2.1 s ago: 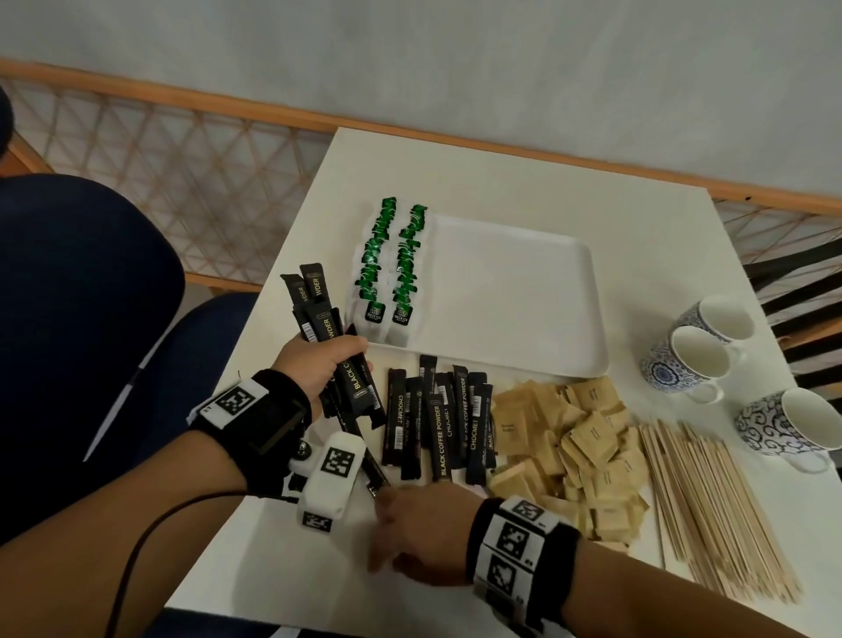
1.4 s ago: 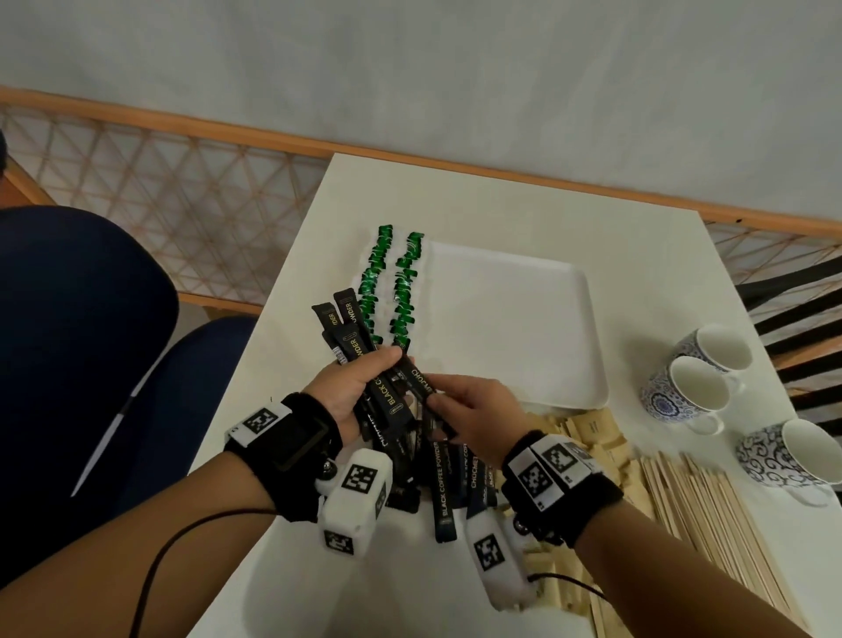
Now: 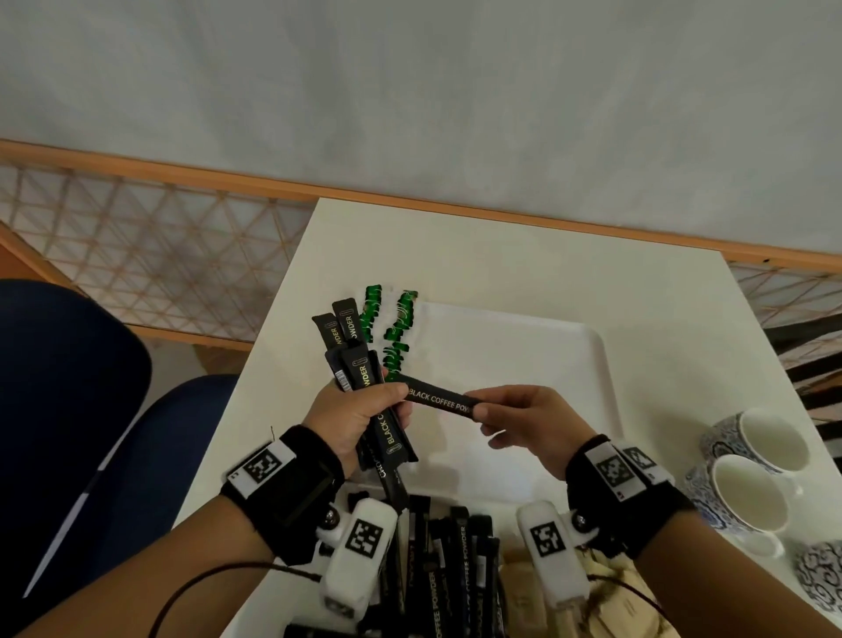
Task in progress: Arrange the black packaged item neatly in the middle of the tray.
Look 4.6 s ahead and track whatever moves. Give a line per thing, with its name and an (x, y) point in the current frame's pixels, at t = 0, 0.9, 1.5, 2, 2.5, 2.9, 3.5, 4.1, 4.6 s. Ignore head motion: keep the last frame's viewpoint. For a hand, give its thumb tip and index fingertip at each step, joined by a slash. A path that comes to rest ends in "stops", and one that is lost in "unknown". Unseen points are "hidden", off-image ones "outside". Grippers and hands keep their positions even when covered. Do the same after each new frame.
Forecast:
bunch of black coffee sachets: (364, 388) (371, 324) (394, 328) (402, 337) (397, 335) (388, 335) stops
black coffee sachet: (438, 397) (453, 309) stops
black coffee sachet: hidden (373, 274) (405, 284) (451, 285) (456, 299) (449, 336) (454, 318) stops
black coffee sachet: hidden hidden hidden hidden hidden hidden (405, 312) (420, 315) (449, 327)
left hand: (407, 391)/(393, 378) (401, 318)/(396, 311) (418, 324)/(417, 318) (424, 331)/(428, 316) (424, 325)/(420, 317) (412, 331)/(407, 322) (409, 321)/(406, 314) (418, 326)/(414, 313) (414, 327)/(408, 314)
right hand: (474, 413)/(466, 402) (480, 307)/(473, 307) (476, 302)/(475, 297) (444, 295)/(435, 294) (439, 307)/(442, 304) (465, 330)/(456, 328) (472, 313)/(463, 314) (441, 298)/(438, 299) (468, 329)/(457, 314)

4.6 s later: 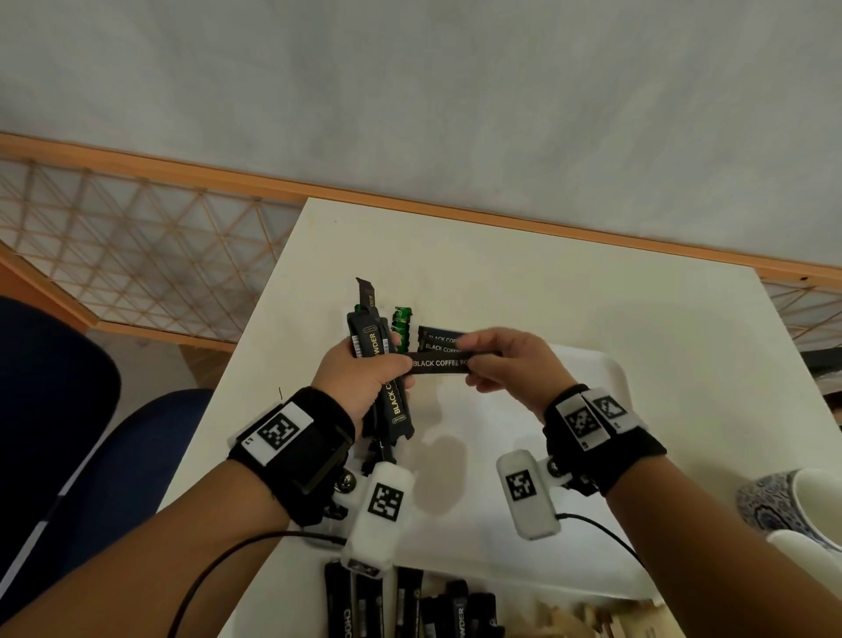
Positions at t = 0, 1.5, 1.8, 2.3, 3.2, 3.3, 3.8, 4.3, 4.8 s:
bunch of black coffee sachets: (379, 371) (394, 380) (395, 382) (406, 385) (379, 377) (384, 378) (385, 377) (386, 376) (377, 373)
black coffee sachet: hidden hidden hidden (439, 370) (461, 376) (458, 374) (457, 368) hidden hidden
black coffee sachet: hidden hidden hidden hidden hidden hidden hidden (419, 381) (451, 365)
left hand: (409, 363)/(402, 346) (424, 369)/(417, 359) (425, 371)/(420, 359) (439, 379)/(436, 360) (413, 362)/(408, 356) (418, 362)/(410, 353) (418, 362)/(409, 349) (427, 351)/(423, 351) (408, 348)/(407, 348)
right hand: (472, 364)/(459, 347) (486, 376)/(499, 331) (482, 369)/(497, 323) (438, 351)/(437, 354) (482, 370)/(475, 371) (477, 366)/(469, 367) (471, 358)/(465, 355) (419, 393)/(421, 377) (459, 377)/(448, 366)

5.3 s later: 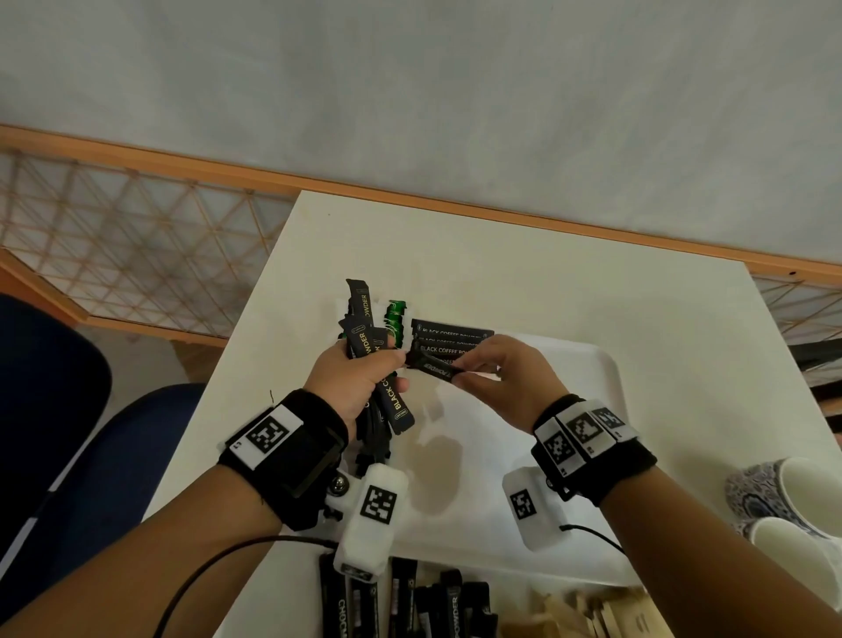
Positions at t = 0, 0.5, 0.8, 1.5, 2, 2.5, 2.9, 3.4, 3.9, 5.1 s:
bunch of black coffee sachets: (372, 367) (389, 372) (380, 367) (376, 370) (389, 377) (375, 373) (360, 367) (369, 373) (391, 381) (380, 374)
black coffee sachet: (441, 367) (456, 361) (459, 374) (450, 370) stops
black coffee sachet: hidden hidden hidden hidden (422, 391) (444, 380) stops
left hand: (407, 351)/(398, 343) (423, 373)/(414, 358) (413, 354)/(405, 353) (409, 355)/(403, 349) (428, 369)/(418, 355) (409, 362)/(401, 358) (382, 343)/(393, 342) (389, 352)/(402, 346) (421, 375)/(422, 365) (400, 360)/(398, 354)
right hand: (454, 374)/(451, 369) (474, 345)/(474, 327) (475, 378)/(471, 377) (463, 356)/(452, 354) (433, 353)/(426, 340) (465, 379)/(463, 375) (463, 383)/(459, 381) (469, 373)/(468, 368) (453, 346)/(452, 350) (466, 370)/(455, 344)

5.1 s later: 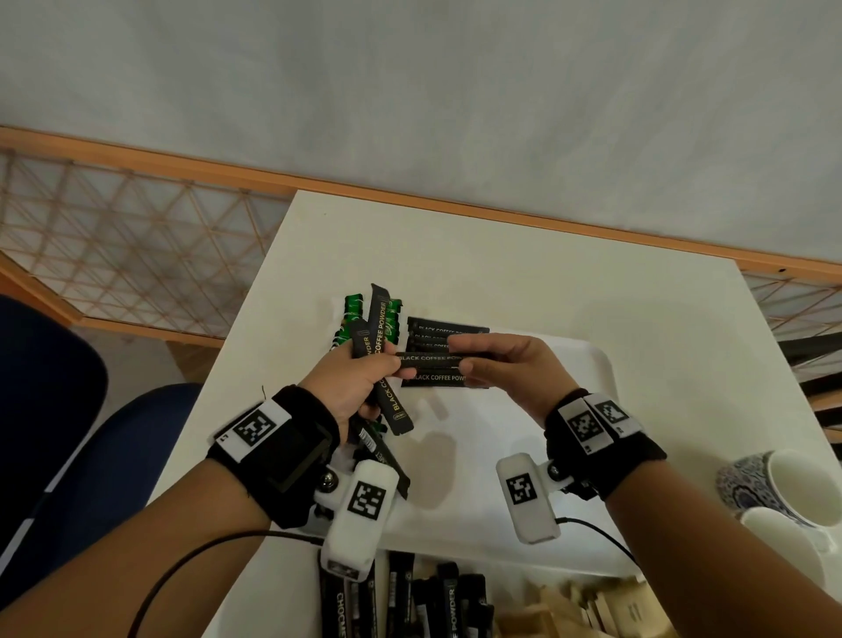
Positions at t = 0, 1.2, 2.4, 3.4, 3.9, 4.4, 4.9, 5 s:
bunch of black coffee sachets: (376, 371) (371, 371) (369, 363) (377, 370) (356, 366) (361, 375) (366, 373) (368, 372)
black coffee sachet: (441, 360) (442, 384) hidden hidden (443, 383) stops
black coffee sachet: hidden hidden (442, 374) (472, 353) (449, 405) (438, 399) stops
left hand: (397, 357)/(395, 351) (392, 345)/(389, 345) (402, 357)/(381, 348) (420, 377)/(393, 363) (399, 338)/(379, 357) (376, 320)/(382, 349) (383, 321)/(393, 354) (387, 322)/(394, 351)
right hand: (462, 366)/(450, 341) (457, 378)/(456, 376) (446, 378)/(436, 354) (451, 366)/(457, 340) (478, 390)/(469, 385) (459, 391)/(455, 389) (482, 372)/(477, 344) (490, 371)/(484, 335)

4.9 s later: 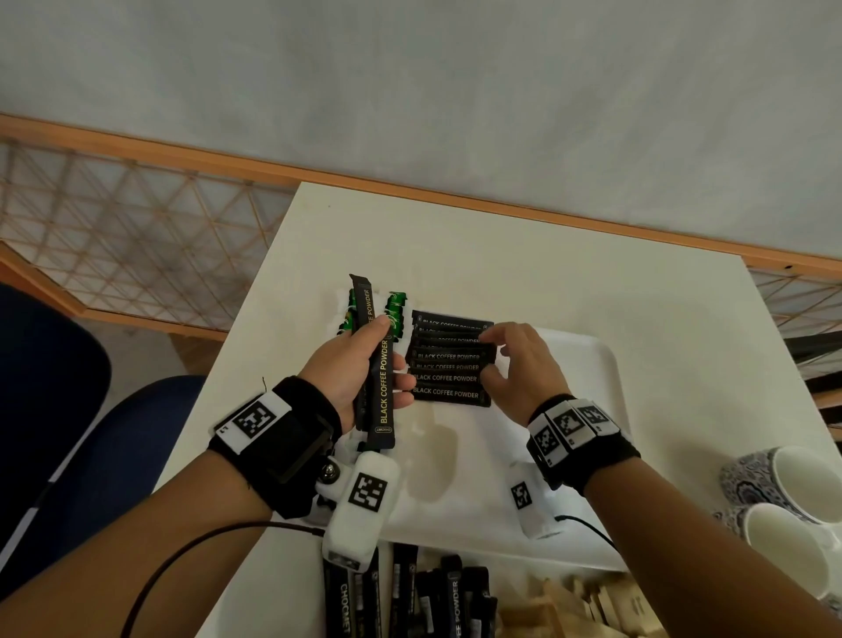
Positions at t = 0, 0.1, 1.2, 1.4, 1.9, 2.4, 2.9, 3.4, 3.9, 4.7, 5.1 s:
bunch of black coffee sachets: (371, 366) (373, 364) (381, 364) (386, 363) (369, 346) (376, 358) (384, 357) (391, 351) (372, 340) hidden hidden
black coffee sachet: (383, 388) (385, 387) (438, 381) (464, 347) (455, 400) (446, 407) (448, 405) (448, 405) (448, 405) hidden hidden
black coffee sachet: hidden hidden hidden hidden hidden hidden (426, 343) (442, 360) (450, 373) (444, 411) (446, 414)
black coffee sachet: hidden hidden hidden hidden hidden hidden hidden hidden hidden (395, 357) (419, 368)
left hand: (389, 314)/(398, 346) (393, 314)/(400, 344) (420, 322)/(434, 345) (436, 376)/(405, 367) (413, 370)/(389, 362) (391, 341)/(394, 353) (421, 371)/(419, 357) (421, 381)/(427, 359) (416, 359)/(418, 342) (392, 347)/(396, 342) (409, 371)/(414, 354)
right hand: (486, 366)/(482, 338) (494, 365)/(489, 329) (438, 384)/(432, 371) (453, 361)/(463, 344) (469, 397)/(459, 386) (466, 404)/(458, 400) (470, 368)/(468, 364) (476, 337)/(452, 353) (468, 376)/(459, 358) (465, 408)/(468, 405) (458, 356)/(442, 373)

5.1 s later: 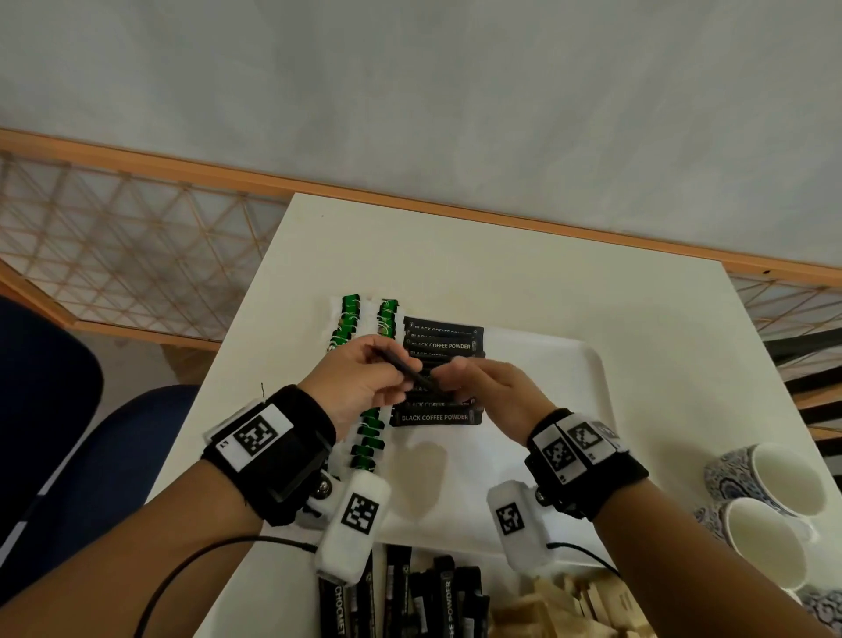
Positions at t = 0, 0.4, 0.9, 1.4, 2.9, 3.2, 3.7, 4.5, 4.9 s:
black coffee sachet: (410, 372) (426, 372) (440, 381) (462, 387) (447, 424) (447, 423) (446, 422) (438, 454) (438, 454)
left hand: (401, 375)/(406, 358) (410, 363)/(415, 347) (411, 363)/(410, 344) (421, 397)/(433, 392) (426, 415)/(437, 398) (424, 421)/(436, 399) (426, 415)/(436, 396) outside outside
right hand: (448, 360)/(433, 377) (449, 381)/(443, 380) (458, 397)/(458, 392) (485, 373)/(480, 355) (495, 378)/(483, 348) (498, 375)/(494, 334) (493, 366)/(494, 325) outside/(462, 632) outside

